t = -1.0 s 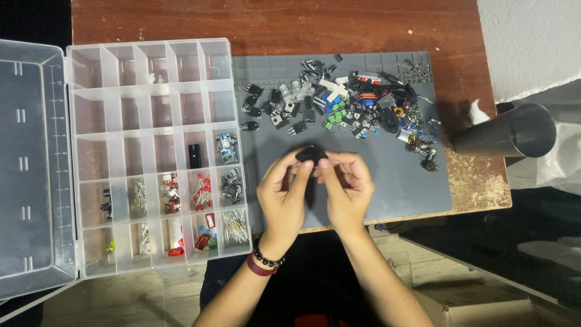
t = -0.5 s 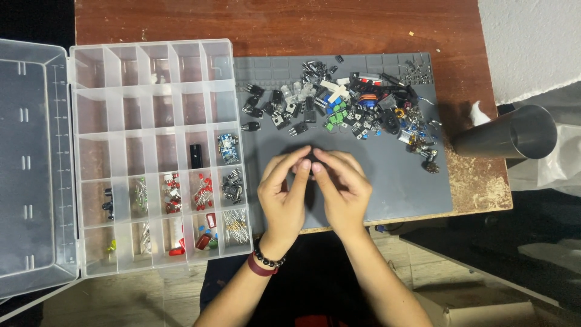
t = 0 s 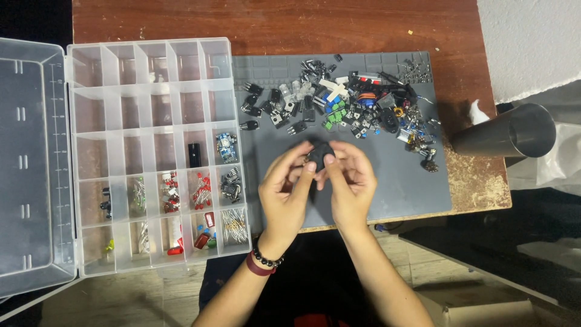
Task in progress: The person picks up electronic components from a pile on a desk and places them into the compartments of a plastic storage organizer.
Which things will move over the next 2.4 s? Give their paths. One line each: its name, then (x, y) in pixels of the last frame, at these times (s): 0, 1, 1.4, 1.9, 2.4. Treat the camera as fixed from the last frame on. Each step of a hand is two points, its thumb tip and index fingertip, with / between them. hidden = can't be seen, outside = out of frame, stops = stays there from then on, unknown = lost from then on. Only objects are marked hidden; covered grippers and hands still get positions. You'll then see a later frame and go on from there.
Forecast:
small black display module: (319, 155) (316, 166) (325, 171) (324, 168) (334, 166)
left hand: (311, 165)/(306, 144) (301, 161)/(306, 165) (312, 168)/(316, 185) (310, 160)/(316, 171) (315, 168)/(324, 172)
right hand: (329, 155)/(331, 144) (312, 177)/(333, 157) (339, 169)/(339, 180) (343, 155)/(335, 169) (327, 157)/(324, 177)

